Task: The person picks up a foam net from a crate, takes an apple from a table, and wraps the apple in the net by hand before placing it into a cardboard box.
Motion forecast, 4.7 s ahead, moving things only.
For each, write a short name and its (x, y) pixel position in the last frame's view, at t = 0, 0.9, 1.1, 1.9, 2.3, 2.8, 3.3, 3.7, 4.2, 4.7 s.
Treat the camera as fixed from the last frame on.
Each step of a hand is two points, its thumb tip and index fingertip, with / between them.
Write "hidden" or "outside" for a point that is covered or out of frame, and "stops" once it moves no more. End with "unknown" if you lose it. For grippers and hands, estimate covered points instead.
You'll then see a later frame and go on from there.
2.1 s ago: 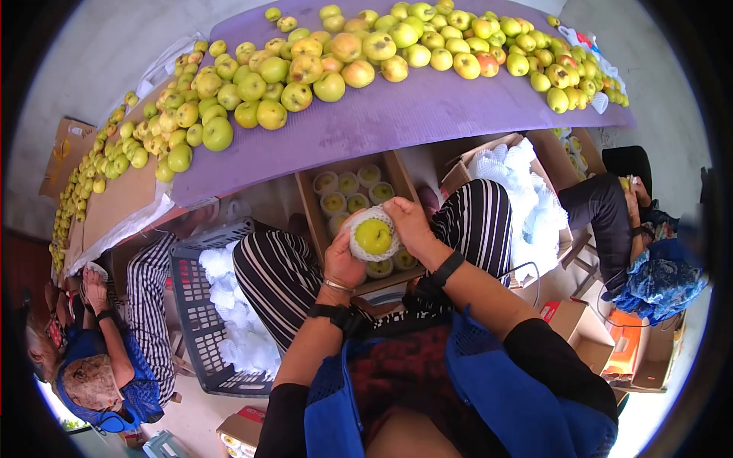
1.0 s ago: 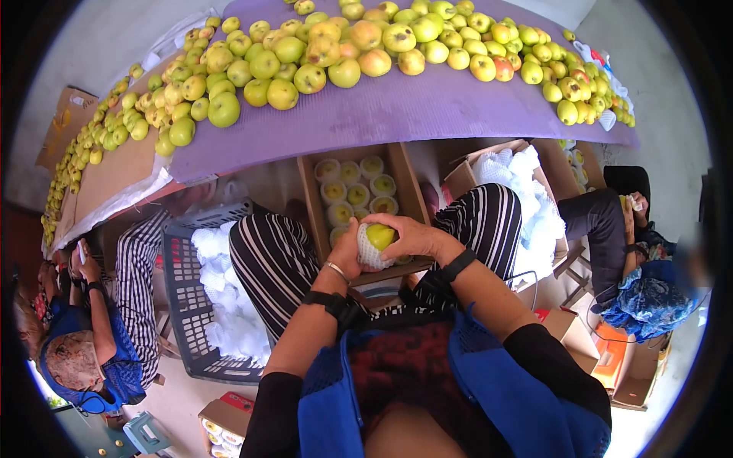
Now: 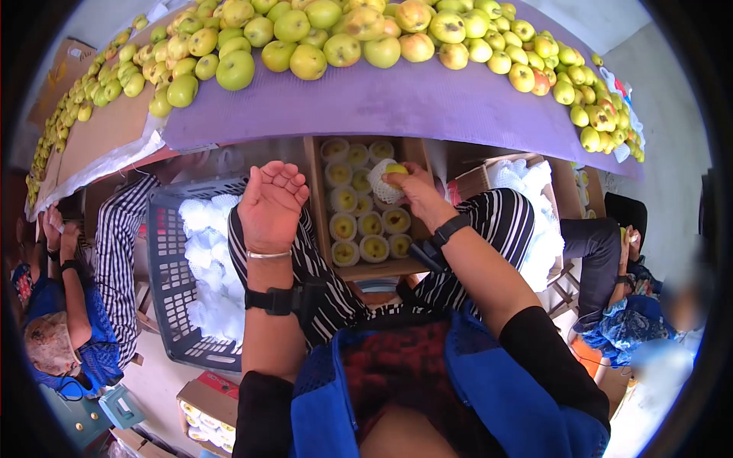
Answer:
green apple wrapped in white foam net: (388, 180) (367, 221) (364, 220) (365, 222) hidden hidden hidden hidden hidden hidden
white foam net sleeve: hidden hidden hidden hidden hidden hidden (252, 336) (230, 324) (311, 204) (401, 216)
left hand: (252, 168)/(277, 167) (245, 162)/(271, 152) (247, 160)/(271, 152) (250, 160)/(270, 155) (241, 174)/(264, 163) (187, 299)/(193, 305) (257, 339)/(253, 336) (236, 320)/(235, 319) (304, 207)/(292, 192) (404, 216)/(406, 211)
right hand: (386, 177)/(396, 167) (369, 231)/(363, 211) (362, 233)/(358, 211) (354, 221)/(364, 203) (364, 200)/(374, 193) (359, 194)/(357, 195) (370, 225)/(370, 222) (372, 230)/(370, 228) (391, 215)/(387, 210) (404, 227)/(411, 215)

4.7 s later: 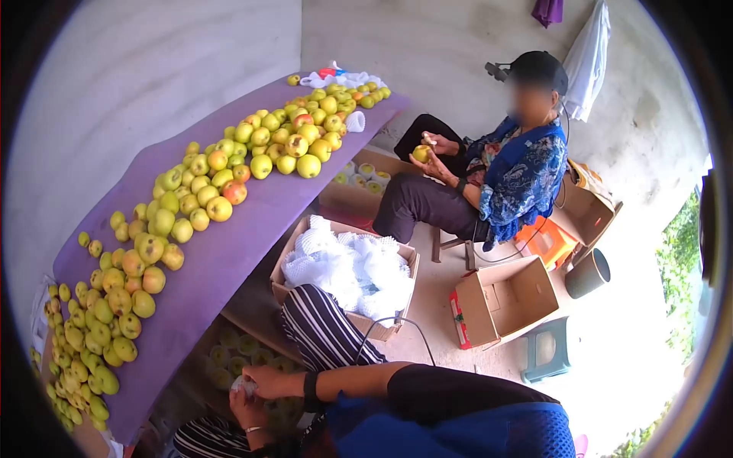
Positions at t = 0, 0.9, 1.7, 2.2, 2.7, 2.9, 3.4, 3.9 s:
left hand: (241, 387)/(243, 381) (247, 390)/(243, 389) (247, 391)/(246, 385) (236, 391)/(242, 384) (238, 391)/(240, 385) (241, 393)/(240, 388) (228, 394)/(226, 387) (234, 395)/(228, 387)
right hand: (252, 390)/(249, 379) (246, 384)/(245, 379) (248, 386)/(242, 383) (247, 387)/(244, 386) (243, 379)/(235, 379) (239, 370)/(235, 371) (241, 381)/(236, 378) (243, 378)/(235, 375)

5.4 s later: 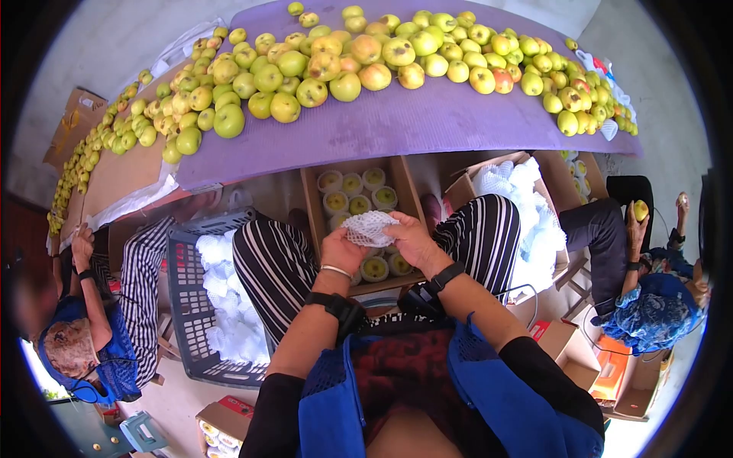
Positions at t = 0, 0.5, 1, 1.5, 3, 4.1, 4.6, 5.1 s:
white foam net sleeve: (370, 229) (375, 249) (383, 233) (382, 224) (360, 248) (347, 232) (354, 229) (353, 230)
left hand: (348, 227)/(357, 218) (364, 227)/(365, 227) (369, 234)/(374, 232) (363, 231)/(362, 211) (334, 217)/(344, 236) (331, 221)/(334, 212) (335, 224)/(339, 220) (339, 223)/(341, 222)
right hand: (385, 229)/(379, 218) (381, 232)/(379, 223) (398, 214)/(389, 211) (397, 215)/(385, 212) (349, 260)/(357, 256) (350, 245)/(352, 238) (357, 240)/(360, 232) (353, 250)/(358, 241)

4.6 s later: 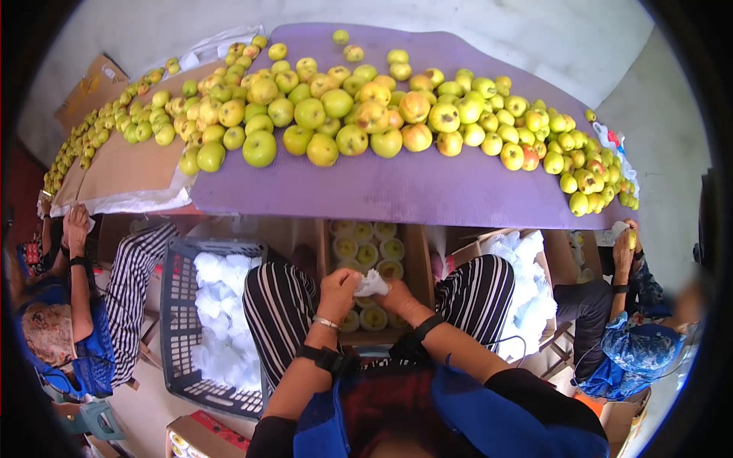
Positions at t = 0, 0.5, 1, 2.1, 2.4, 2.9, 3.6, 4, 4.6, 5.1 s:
white foam net sleeve: (370, 284) (370, 285) (364, 275) (352, 275) (350, 276) (354, 281) (367, 281) (373, 277) (368, 285) (370, 288)
yellow-green apple: (443, 117) (443, 117) (443, 117) (422, 255) (391, 279) (376, 293) (378, 289) (380, 280) (368, 281) (369, 284)
left hand: (357, 279)/(360, 275) (361, 278)/(362, 277) (347, 269)/(350, 269) (347, 275)/(344, 278) (349, 278)/(344, 281) (362, 283)/(353, 284) (365, 281)/(364, 279) (369, 287)/(366, 284) (365, 285)/(358, 270) (365, 287)/(358, 270)
right hand: (369, 294)/(372, 286) (365, 303)/(369, 294) (446, 160)/(460, 131) (434, 261)/(421, 238) (400, 288)/(390, 260) (388, 292)/(373, 277) (376, 307)/(378, 276) (377, 293)/(391, 254) (383, 288)/(389, 262) (390, 281)/(383, 276)

